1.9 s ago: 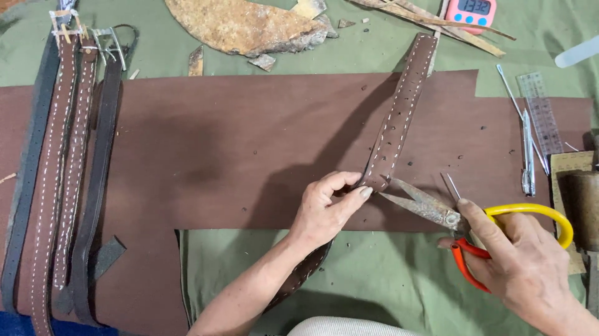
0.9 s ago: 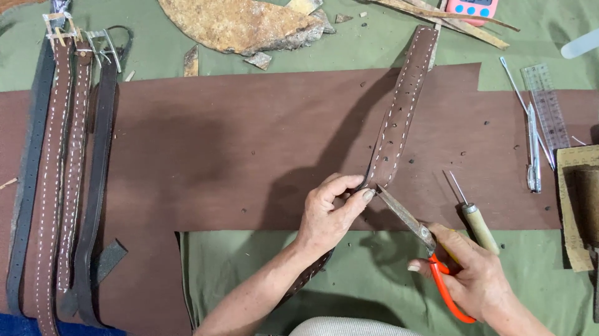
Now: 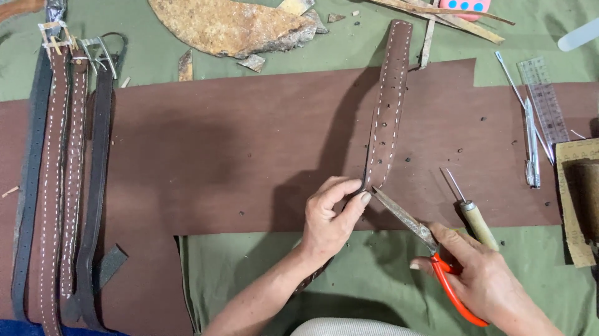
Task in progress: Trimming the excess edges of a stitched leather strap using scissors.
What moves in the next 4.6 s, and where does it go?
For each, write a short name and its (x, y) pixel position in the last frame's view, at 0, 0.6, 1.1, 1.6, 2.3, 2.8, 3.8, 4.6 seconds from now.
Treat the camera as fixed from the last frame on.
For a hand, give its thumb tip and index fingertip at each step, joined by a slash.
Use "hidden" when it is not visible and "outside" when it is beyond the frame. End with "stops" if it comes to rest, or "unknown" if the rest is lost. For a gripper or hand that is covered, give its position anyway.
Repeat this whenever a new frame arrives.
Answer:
scissors with red and yellow handles: (428, 241) (418, 254) (417, 254) (420, 254) (422, 251) (413, 254) (421, 267) (415, 258)
brown leather strap with white stitching and punched holes: (372, 185) (372, 191) (370, 192) (372, 191) (369, 193) (364, 195) (372, 193) (374, 190)
left hand: (365, 196)/(363, 186) (370, 201)/(372, 199) (366, 201)/(359, 189) (368, 201)/(362, 190) (365, 202)/(358, 199) (365, 205)/(356, 193) (365, 199)/(360, 189) (367, 199)/(361, 185)
right hand: (422, 266)/(427, 229) (430, 274)/(394, 260) (419, 281)/(394, 257) (418, 279)/(398, 254) (412, 275)/(410, 253) (411, 280)/(390, 259) (465, 289)/(395, 276) (454, 265)/(393, 273)

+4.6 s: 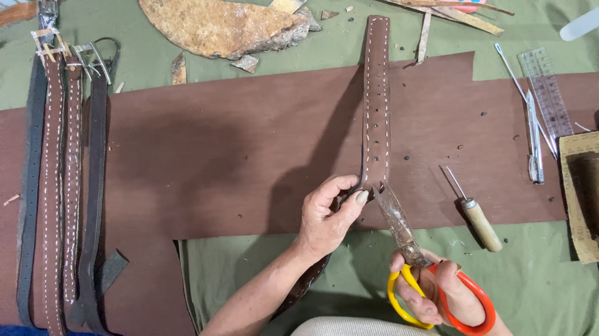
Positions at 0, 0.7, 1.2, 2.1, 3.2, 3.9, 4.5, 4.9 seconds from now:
scissors with red and yellow handles: (414, 257) (407, 256) (401, 254) (404, 260) (389, 257) (393, 266) (383, 274) (401, 290)
brown leather strap with white stitching and punched holes: (371, 189) (372, 188) (371, 186) (377, 188) (366, 188) (370, 198) (363, 203) (368, 230)
left hand: (364, 198)/(358, 184) (367, 197)/(360, 194) (363, 190)/(360, 194) (364, 192)/(363, 197) (365, 228)/(392, 213) (375, 242)/(402, 244) (367, 240)/(393, 247) (343, 246)/(328, 238)
right hand: (453, 263)/(392, 272) (417, 267)/(382, 255) (404, 273)/(381, 253) (400, 264)/(382, 265) (380, 270)/(373, 273) (393, 279)/(378, 281) (374, 282)/(374, 291) (396, 305)/(378, 299)

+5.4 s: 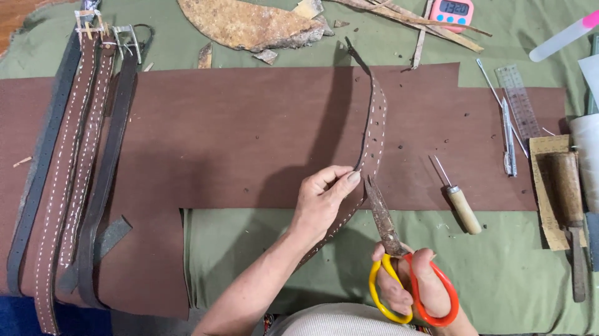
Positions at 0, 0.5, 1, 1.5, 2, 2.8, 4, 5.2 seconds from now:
scissors with red and yellow handles: (395, 249) (394, 249) (394, 248) (395, 251) (392, 248) (385, 249) (382, 253) (390, 252)
left hand: (357, 177)/(357, 172) (358, 175)/(356, 166) (361, 177)/(359, 168) (356, 177)/(355, 170) (359, 180)/(358, 174) (354, 184)/(354, 184) (352, 183)/(352, 194) (360, 184)/(362, 185)
right hand: (430, 250)/(373, 262) (413, 253)/(372, 257) (408, 254)/(372, 257) (396, 264)/(377, 254) (398, 258)/(373, 254) (390, 256)/(366, 258) (378, 262)/(366, 259) (382, 262)/(374, 261)

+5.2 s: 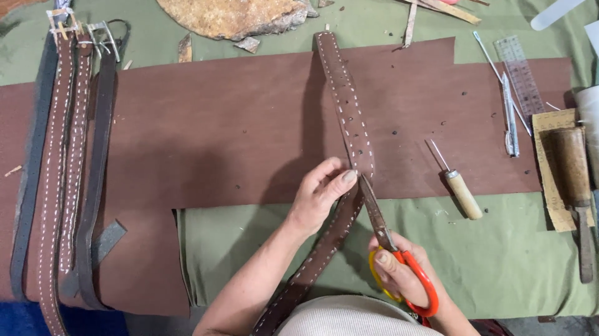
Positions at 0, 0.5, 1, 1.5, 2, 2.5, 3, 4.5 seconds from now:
scissors with red and yellow handles: (387, 243) (386, 244) (382, 246) (385, 229) (384, 229) (379, 230) (377, 230) (405, 245)
brown leather strap with white stitching and punched holes: (361, 175) (363, 177) (364, 179) (362, 165) (359, 167) (351, 166) (354, 166) (356, 177)
left hand: (352, 175)/(354, 175) (352, 173)/(378, 172) (356, 171)/(362, 184) (330, 190)/(334, 177) (365, 203)/(393, 196) (360, 205)/(384, 206) (363, 206)/(385, 207) (357, 177)/(359, 170)
right hand: (378, 253)/(371, 252) (378, 257)/(369, 252) (368, 255)/(365, 247) (368, 236)/(366, 236) (373, 236)/(367, 248) (397, 224)/(353, 255) (377, 235)/(380, 275) (418, 257)/(376, 248)

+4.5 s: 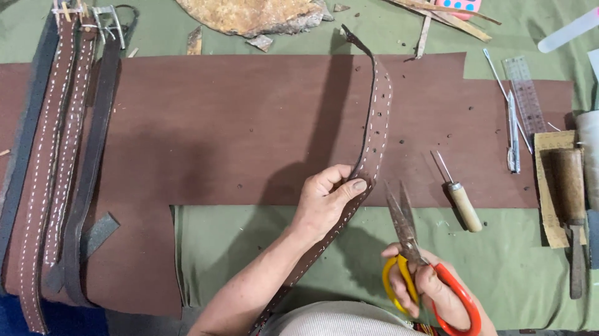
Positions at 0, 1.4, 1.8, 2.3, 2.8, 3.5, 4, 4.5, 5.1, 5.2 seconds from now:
scissors with red and yellow handles: (412, 254) (413, 245) (408, 244) (405, 246) (402, 249) (407, 252) (407, 252) (407, 256) (402, 263) (401, 264)
brown leather strap with white stitching and punched holes: (364, 183) (360, 183) (357, 187) (358, 195) (360, 200) (358, 205) (360, 201) (361, 203) stops
left hand: (364, 183)/(366, 176) (358, 191)/(358, 191) (353, 186)/(348, 194) (354, 186)/(348, 203) (356, 191)/(346, 213) (350, 208)/(322, 213) (353, 205)/(365, 175) (353, 209)/(367, 188) (358, 215)/(370, 197) (357, 214)/(370, 197)
right hand: (426, 267)/(381, 256) (408, 260)/(394, 251) (395, 263)/(405, 243) (391, 261)/(399, 234) (388, 265)/(392, 239) (392, 266)/(399, 245) (394, 266)/(392, 255) (396, 272)/(387, 254) (387, 277)/(378, 260) (387, 279)/(379, 262)

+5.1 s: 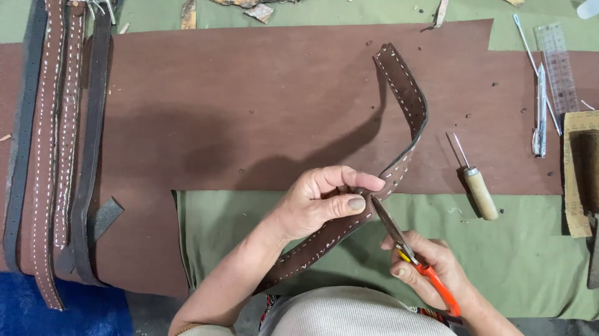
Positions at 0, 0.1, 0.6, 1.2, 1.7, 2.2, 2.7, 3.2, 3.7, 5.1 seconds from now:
scissors with red and yellow handles: (409, 253) (409, 254) (395, 228) (392, 186) (403, 155) (400, 160) (397, 161) (400, 158) (410, 162) (418, 162)
brown leather strap with white stitching and punched holes: (369, 196) (369, 195) (362, 168) (360, 119) (366, 96) (361, 102) (365, 102) (364, 97) (368, 101) (370, 99)
left hand: (363, 204)/(378, 185) (363, 204)/(377, 186) (356, 174)/(370, 157) (357, 100)/(373, 99) (364, 77)/(364, 90) (361, 91)/(350, 105) (365, 89)/(357, 103) (361, 85)/(358, 105) (364, 88)/(356, 109) (367, 89)/(367, 102)
right hand: (393, 268)/(385, 249) (393, 270)/(386, 251) (376, 236)/(379, 234) (391, 201)/(375, 184) (425, 161)/(386, 153) (425, 168)/(382, 166) (400, 174)/(382, 170) (393, 166)/(387, 168) (393, 172)/(397, 173) (404, 173)/(405, 171)

